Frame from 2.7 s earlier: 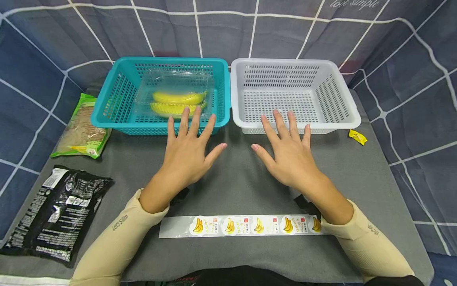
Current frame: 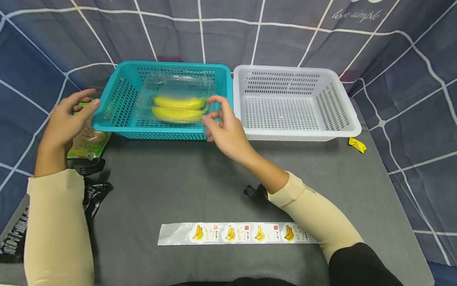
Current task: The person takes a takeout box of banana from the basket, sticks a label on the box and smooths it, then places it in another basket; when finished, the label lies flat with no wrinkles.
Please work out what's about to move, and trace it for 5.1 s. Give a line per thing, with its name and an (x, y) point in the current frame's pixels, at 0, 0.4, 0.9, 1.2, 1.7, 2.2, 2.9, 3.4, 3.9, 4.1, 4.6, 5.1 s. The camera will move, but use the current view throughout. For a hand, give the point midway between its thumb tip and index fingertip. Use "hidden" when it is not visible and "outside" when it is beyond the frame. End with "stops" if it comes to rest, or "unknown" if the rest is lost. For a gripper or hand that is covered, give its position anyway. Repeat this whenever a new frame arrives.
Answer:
clear plastic takeout box of bananas: (176, 99) (176, 99) (172, 99) (171, 99) (171, 99) (168, 99) (166, 94) (167, 95) (172, 100) (180, 109) (211, 147) (233, 172)
left hand: (91, 92) (106, 104) (106, 108) stops
right hand: (203, 106) (192, 86) (194, 91) (193, 95) (191, 96) (188, 97) (186, 91) (196, 86) (214, 96) (227, 107) (259, 146) (276, 172)

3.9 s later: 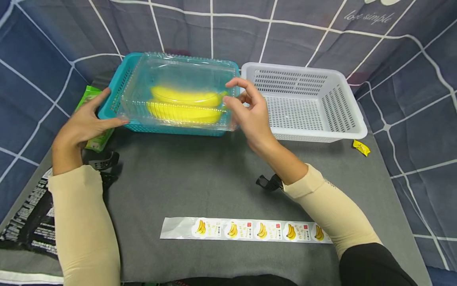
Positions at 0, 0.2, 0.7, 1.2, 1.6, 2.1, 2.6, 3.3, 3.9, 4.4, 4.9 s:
clear plastic takeout box of bananas: (181, 93) (190, 102) (219, 142) (239, 168) (246, 173) stops
right hand: (224, 91) (238, 102) (268, 143) (283, 170) (285, 175) (283, 183) stops

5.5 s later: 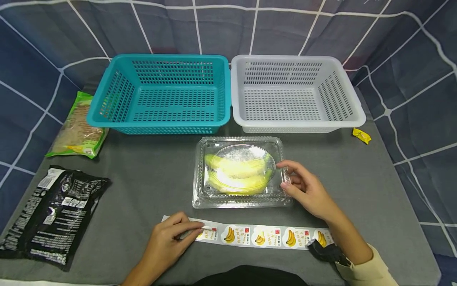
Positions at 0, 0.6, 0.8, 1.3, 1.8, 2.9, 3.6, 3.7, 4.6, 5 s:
white banana label sticker: (205, 234) (204, 235) (202, 238) (193, 243) (192, 217) (243, 172) (241, 161) stops
left hand: (199, 233) (197, 234) (192, 238) (183, 241) (181, 220) (234, 172) (236, 163) (236, 162) (238, 166) (233, 162)

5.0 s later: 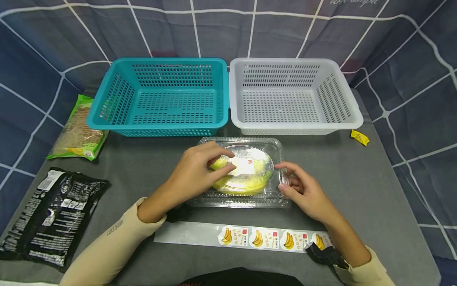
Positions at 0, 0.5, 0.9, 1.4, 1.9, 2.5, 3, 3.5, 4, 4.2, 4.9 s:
clear plastic takeout box of bananas: (240, 172) (240, 172) (240, 171) (240, 172) (241, 172) (241, 173) (241, 173) (241, 173) (249, 175) (253, 163) (288, 101)
white banana label sticker: (241, 166) (241, 166) (240, 166) (240, 166) (241, 167) (241, 167) (240, 167) (240, 168) (248, 171) (252, 157) (283, 94)
left hand: (232, 164) (195, 160) (197, 169) (201, 173) (202, 174) (202, 175) (202, 175) (201, 175) (203, 174) (203, 160) (233, 100)
right hand: (278, 178) (278, 178) (278, 178) (278, 177) (313, 146) (359, 120) stops

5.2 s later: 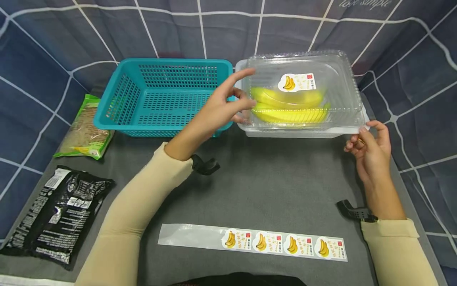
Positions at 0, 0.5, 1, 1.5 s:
clear plastic takeout box of bananas: hidden (306, 82) (301, 101) (300, 103)
white banana label sticker: hidden (306, 73) (304, 94) (304, 98)

